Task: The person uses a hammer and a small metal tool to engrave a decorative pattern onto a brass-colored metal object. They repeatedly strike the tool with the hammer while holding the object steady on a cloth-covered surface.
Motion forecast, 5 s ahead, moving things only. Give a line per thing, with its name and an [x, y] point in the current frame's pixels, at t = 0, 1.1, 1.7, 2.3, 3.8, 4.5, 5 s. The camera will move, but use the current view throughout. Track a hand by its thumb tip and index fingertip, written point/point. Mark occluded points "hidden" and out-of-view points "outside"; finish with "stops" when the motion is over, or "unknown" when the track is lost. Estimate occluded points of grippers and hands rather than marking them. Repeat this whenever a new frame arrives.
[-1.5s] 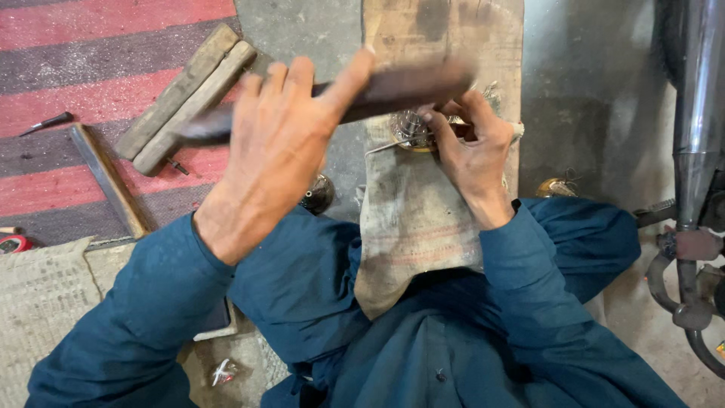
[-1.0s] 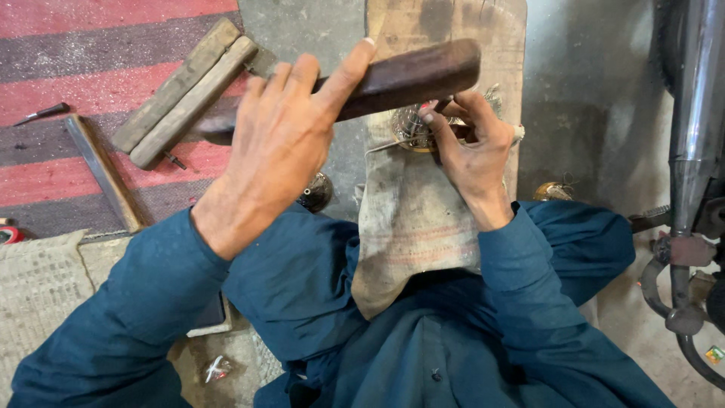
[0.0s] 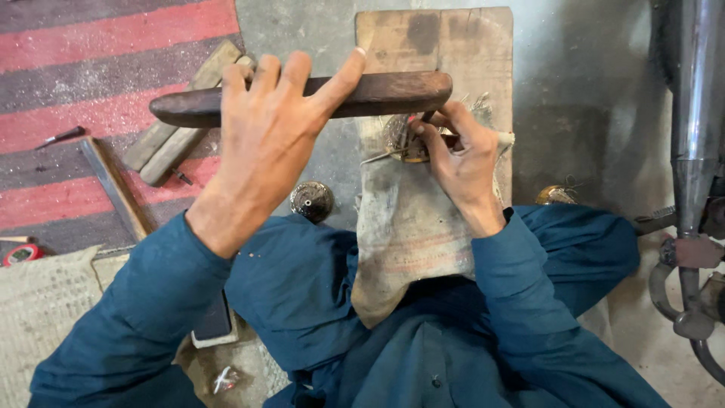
dark wooden mallet stick: [304, 99] [333, 102] [325, 92] [316, 104] [306, 88] [335, 78] [329, 100]
left hand: [311, 102]/[356, 54] [310, 144]/[340, 59] [303, 124]/[350, 40] [311, 126]/[358, 47] [300, 94]/[352, 41] [314, 97]/[372, 22] [303, 135]/[337, 47]
right hand: [423, 124]/[426, 103] [426, 114]/[431, 87] [420, 121]/[425, 98] [413, 120]/[421, 96] stops

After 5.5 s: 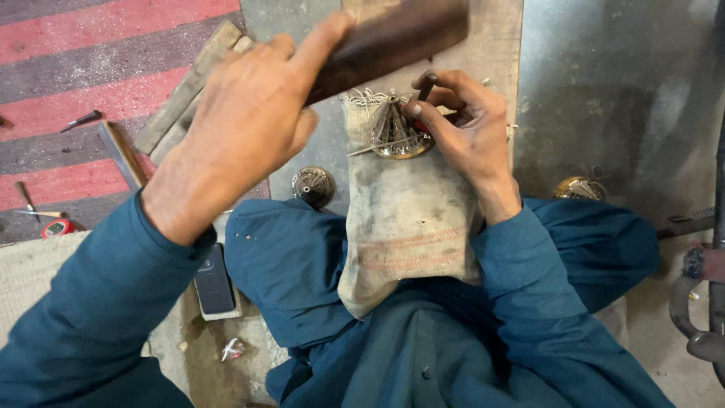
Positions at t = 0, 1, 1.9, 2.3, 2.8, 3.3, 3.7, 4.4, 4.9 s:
dark wooden mallet stick: [334, 65] [298, 65] [319, 49] [312, 63] [304, 65] [321, 53] [300, 55] [323, 34] [307, 46]
small metal chisel with red band: [420, 105] [416, 106] [411, 101] [414, 99] [411, 106] [410, 105] [409, 104] [406, 98] [400, 103]
left hand: [296, 97]/[343, 16] [288, 85]/[332, 20] [282, 78]/outside [284, 106]/[309, 18] [290, 101]/[326, 13] [284, 94]/[321, 14] [284, 94]/[322, 20] [280, 87]/outside [283, 79]/outside
right hand: [414, 107]/[419, 81] [410, 107]/[411, 77] [406, 100]/[407, 77] [408, 100]/[407, 77] [407, 104]/[408, 77] [406, 107]/[405, 79] [404, 107]/[401, 81] [402, 100]/[399, 80] [398, 99]/[393, 78]

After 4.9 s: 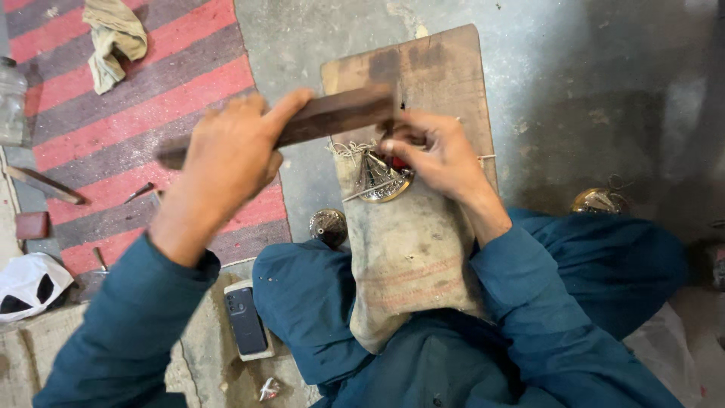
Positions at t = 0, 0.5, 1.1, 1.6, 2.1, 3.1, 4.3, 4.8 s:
dark wooden mallet stick: [281, 126] [310, 273] [292, 294] [292, 294] [321, 217] [265, 165] [282, 150] [262, 158]
small metal chisel with red band: [393, 145] [483, 113] [509, 143] [424, 138] [417, 143] [408, 140] [410, 136] [406, 141]
engraved brass cone: [379, 177] [379, 177] [395, 164] [379, 175] stops
left hand: [282, 144]/[303, 74] [319, 282]/[321, 238] [425, 182]/[401, 124] [370, 202]/[351, 157] [337, 241]/[320, 201] [292, 159]/[308, 100] [287, 156]/[309, 92] [281, 141]/[315, 88]
right hand: [390, 142]/[383, 123] [480, 109]/[481, 91] [504, 137]/[508, 114] [420, 137]/[419, 117] [414, 142]/[415, 123] [404, 142]/[405, 122] stops

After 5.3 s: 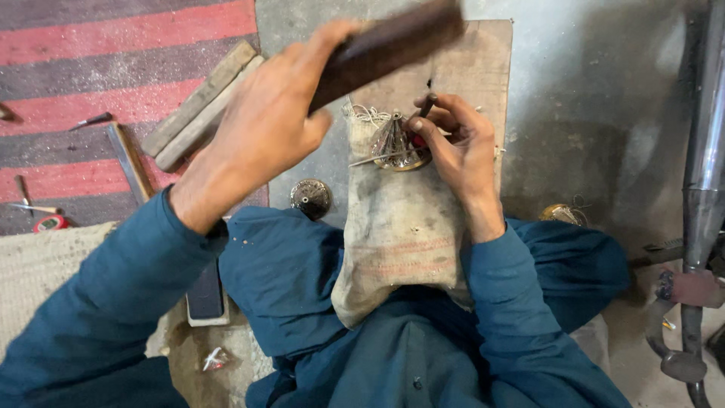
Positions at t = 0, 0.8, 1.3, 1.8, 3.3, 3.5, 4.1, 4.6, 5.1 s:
dark wooden mallet stick: [334, 74] [338, 82] [305, 80] [328, 67] [337, 73] [333, 69] [329, 74] [317, 67] [333, 55]
left hand: [319, 111]/[346, 29] [308, 102]/[348, 41] [303, 93]/[347, 36] [298, 97]/[339, 27] [302, 104]/[347, 39] [302, 99]/[344, 34] [302, 104]/[340, 39] [293, 94]/[338, 38] [302, 96]/[344, 16]
right hand: [417, 122]/[421, 101] [411, 127]/[415, 105] [412, 127]/[414, 108] [410, 122]/[413, 102] [407, 125]/[408, 103] [407, 126]/[408, 103] [406, 127]/[406, 105] [403, 125]/[401, 105] [403, 118]/[403, 101]

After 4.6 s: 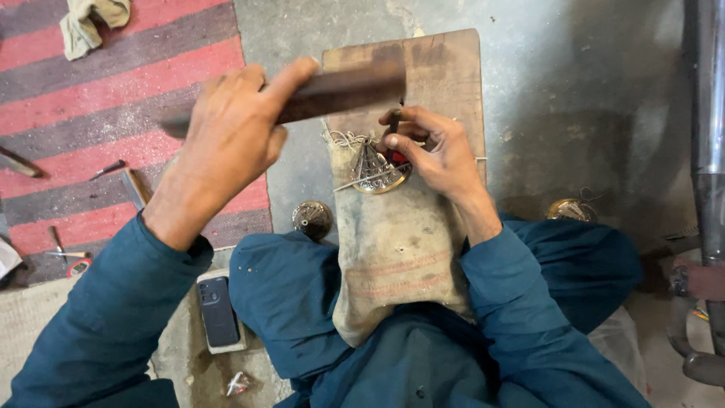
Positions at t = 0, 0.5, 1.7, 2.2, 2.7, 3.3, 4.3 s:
dark wooden mallet stick: [289, 102] [302, 90] hidden [337, 224] [325, 237] [305, 165] [279, 146]
small metal chisel with red band: [394, 137] [392, 134] [430, 172] [445, 163] [411, 129] stops
engraved brass cone: [375, 168] [375, 168] [375, 168] [385, 157] [380, 161] stops
left hand: [276, 126]/[309, 70] [283, 128]/[311, 49] [377, 186]/[342, 131] [396, 185]/[405, 120] [342, 252]/[330, 212] [306, 192]/[300, 125] [289, 145]/[316, 92]
right hand: [389, 140]/[385, 120] [388, 133]/[387, 116] [433, 177]/[421, 149] [445, 166]/[436, 145] [407, 130]/[406, 108] [413, 134]/[414, 114] [409, 133]/[411, 114]

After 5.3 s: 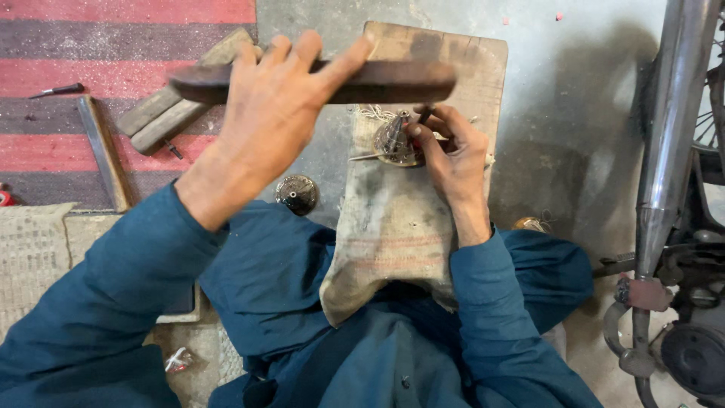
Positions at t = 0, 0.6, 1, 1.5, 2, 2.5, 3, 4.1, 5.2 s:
dark wooden mallet stick: [315, 83] [354, 68] [310, 71] [350, 83] [326, 86] [324, 88] [339, 76] [341, 58] [324, 80]
left hand: [310, 88]/[360, 40] [322, 99]/[371, 24] [318, 72]/[368, 35] [314, 124]/[345, 53] [314, 111]/[361, 46] [309, 92]/[360, 49] [315, 96]/[357, 40] [312, 79]/[367, 19] [307, 105]/[359, 40]

